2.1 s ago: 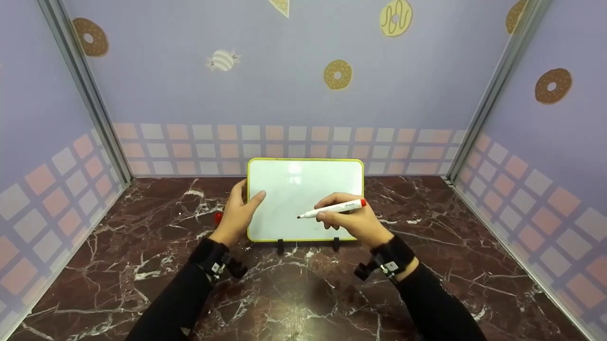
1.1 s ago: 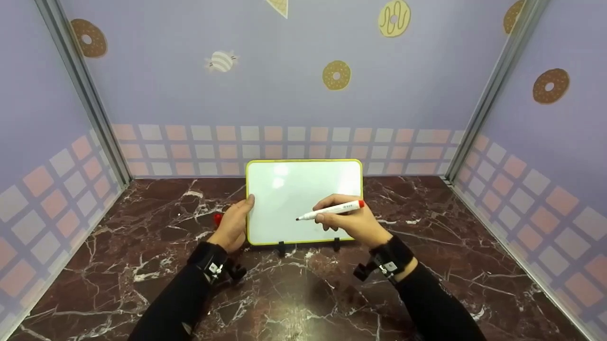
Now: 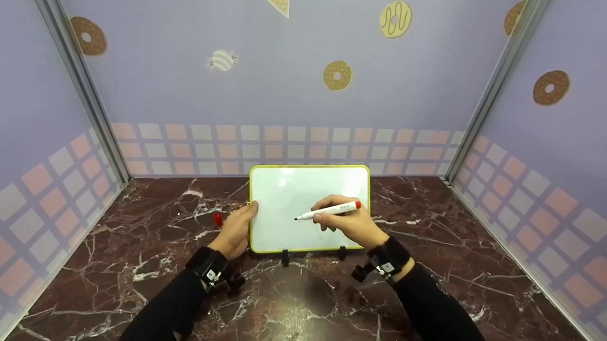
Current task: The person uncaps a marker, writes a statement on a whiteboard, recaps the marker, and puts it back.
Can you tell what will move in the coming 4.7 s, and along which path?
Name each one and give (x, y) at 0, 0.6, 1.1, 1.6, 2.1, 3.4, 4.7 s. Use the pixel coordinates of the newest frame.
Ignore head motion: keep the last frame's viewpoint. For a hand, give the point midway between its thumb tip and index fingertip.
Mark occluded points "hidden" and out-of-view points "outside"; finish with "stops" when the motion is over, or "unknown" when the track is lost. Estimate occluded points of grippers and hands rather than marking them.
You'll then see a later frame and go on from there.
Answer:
white marker with red end: (328, 211) (305, 205) (290, 201) (290, 204) (288, 205) (284, 208) (285, 213)
right hand: (310, 211) (287, 203) (275, 196) (275, 198) (273, 200) (270, 203) (271, 209)

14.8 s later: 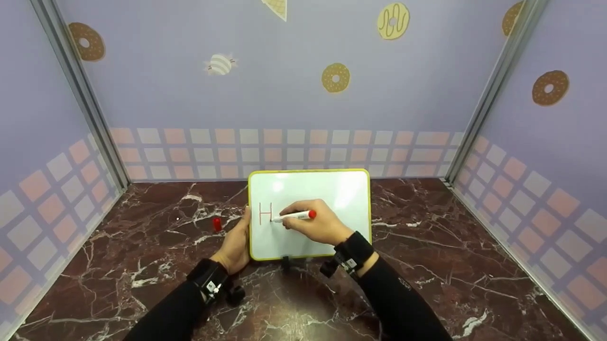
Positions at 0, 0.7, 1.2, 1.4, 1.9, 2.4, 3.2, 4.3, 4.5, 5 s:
white marker with red end: (293, 217) (292, 219) (295, 214) (296, 213) (303, 212) (302, 214) (302, 215) (307, 211) stops
right hand: (280, 215) (279, 217) (280, 213) (281, 211) (288, 209) (287, 211) (287, 211) (294, 209) stops

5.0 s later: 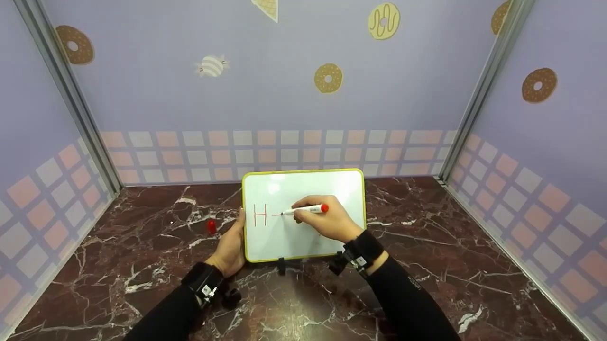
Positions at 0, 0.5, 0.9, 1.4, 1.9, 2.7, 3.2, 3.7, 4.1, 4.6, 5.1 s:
right hand: (291, 207) (290, 207) (286, 208) (283, 209) (281, 210) (281, 216) (285, 217) (287, 216) (289, 214) (290, 209) (295, 203)

